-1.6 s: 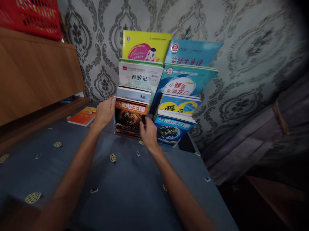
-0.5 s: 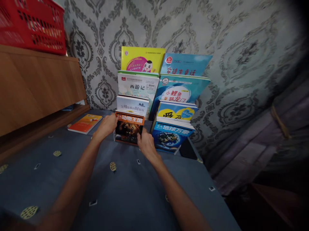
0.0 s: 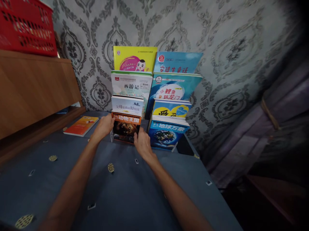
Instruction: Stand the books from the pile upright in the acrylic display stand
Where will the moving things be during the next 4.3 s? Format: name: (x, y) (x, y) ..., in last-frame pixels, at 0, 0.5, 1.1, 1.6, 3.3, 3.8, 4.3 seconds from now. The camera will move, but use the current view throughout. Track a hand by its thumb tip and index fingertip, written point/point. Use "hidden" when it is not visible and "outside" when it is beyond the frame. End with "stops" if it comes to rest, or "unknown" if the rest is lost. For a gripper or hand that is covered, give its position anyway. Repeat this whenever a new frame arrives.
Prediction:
orange and yellow illustrated storybook: (82, 126) (82, 126) (82, 126) (82, 126) (82, 124) (84, 126) (83, 148)
left hand: (114, 117)/(114, 119) (114, 118)/(113, 119) (114, 118)/(113, 120) (113, 118)/(113, 120) (89, 134)/(88, 130) (83, 130)/(79, 130) (83, 134)/(82, 134)
right hand: (137, 133)/(137, 131) (136, 134)/(137, 130) (137, 134)/(137, 130) (137, 133)/(137, 129) (129, 130)/(126, 118) (131, 129)/(127, 122) (120, 137)/(114, 133)

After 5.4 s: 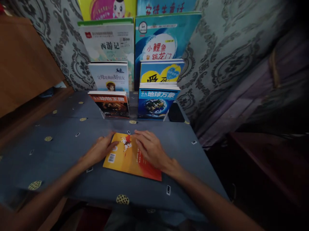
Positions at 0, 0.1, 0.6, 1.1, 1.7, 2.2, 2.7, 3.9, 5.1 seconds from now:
orange and yellow illustrated storybook: (133, 156) (140, 156) (151, 157) (152, 157) (148, 157) (151, 189) (156, 212) (154, 148) (154, 148)
left hand: (118, 142)/(117, 134) (123, 143)/(124, 135) (127, 142)/(128, 138) (146, 152)/(149, 145) (135, 151)/(134, 139) (126, 226)/(134, 168) (119, 207)/(136, 187) (132, 144)/(131, 137) (145, 143)/(145, 132)
right hand: (137, 141)/(130, 138) (132, 147)/(126, 145) (130, 155)/(129, 142) (160, 149)/(159, 138) (159, 150)/(157, 138) (164, 178)/(161, 158) (179, 204)/(170, 180) (177, 151)/(173, 151) (168, 154)/(169, 142)

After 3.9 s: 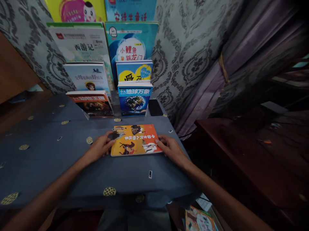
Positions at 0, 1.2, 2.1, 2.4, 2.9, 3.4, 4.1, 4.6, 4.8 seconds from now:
orange and yellow illustrated storybook: (136, 140) (137, 140) (140, 149) (140, 149) (139, 149) (140, 147) (140, 147) (139, 149) (136, 147)
left hand: (116, 139)/(115, 134) (129, 137)/(128, 128) (128, 145)/(126, 143) (134, 131)/(134, 130) (145, 137)/(148, 133) (160, 170)/(166, 168) (136, 143)/(142, 139) (132, 143)/(132, 135) (127, 140)/(128, 133)
right hand: (155, 139)/(153, 140) (149, 143)/(150, 133) (148, 128)/(139, 127) (151, 126)/(142, 122) (147, 126)/(141, 120) (147, 127)/(141, 123) (127, 195)/(121, 173) (158, 175)/(153, 159) (152, 170)/(147, 155)

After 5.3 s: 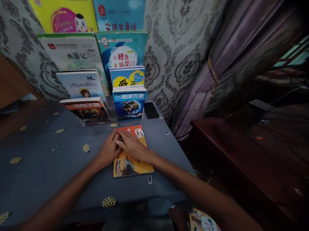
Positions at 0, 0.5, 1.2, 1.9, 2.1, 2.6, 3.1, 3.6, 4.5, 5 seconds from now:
orange and yellow illustrated storybook: (132, 150) (131, 150) (115, 157) (110, 150) stops
left hand: (122, 144)/(123, 133) (123, 143)/(122, 135) (113, 139)/(116, 136) (134, 144)/(131, 140) (135, 143)/(131, 140) (134, 141)/(131, 140) (134, 142)/(131, 139) (98, 185)/(109, 156) (118, 170)/(120, 156) (106, 149)/(105, 139)
right hand: (116, 141)/(115, 131) (134, 132)/(136, 124) (132, 130)/(131, 136) (137, 123)/(134, 129) (136, 123)/(133, 130) (137, 123)/(133, 130) (140, 122)/(135, 128) (132, 132)/(130, 136) (126, 140)/(123, 141) (118, 150)/(119, 139)

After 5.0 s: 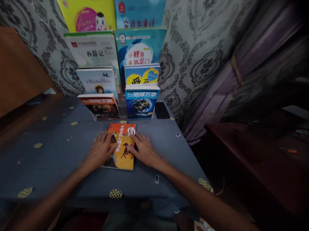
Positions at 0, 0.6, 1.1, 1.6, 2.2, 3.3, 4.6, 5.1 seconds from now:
orange and yellow illustrated storybook: (120, 145) (117, 146) (116, 142) (100, 132) (100, 115) (95, 95) (100, 98) (101, 101)
left hand: (116, 144)/(115, 135) (109, 134)/(107, 131) (106, 130)/(105, 129) (88, 121)/(87, 121) (85, 101)/(87, 103) (71, 82)/(77, 82) (82, 87)/(81, 83) (82, 88)/(83, 87)
right hand: (127, 147)/(128, 136) (124, 152)/(128, 137) (127, 141)/(129, 130) (107, 127)/(110, 129) (108, 113)/(109, 112) (109, 96)/(108, 95) (114, 102)/(112, 97) (116, 104)/(114, 98)

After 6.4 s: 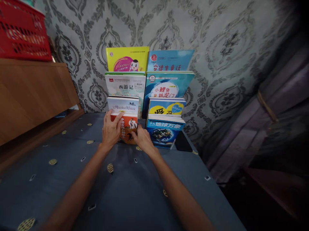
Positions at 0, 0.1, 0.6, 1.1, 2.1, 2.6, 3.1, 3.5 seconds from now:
left hand: (120, 120)/(123, 113) (120, 120)/(123, 113) (118, 121)/(107, 111) (116, 120)/(112, 115) (117, 122)/(113, 122) (116, 123)/(113, 123) (116, 124)/(112, 124) (115, 123)/(112, 122)

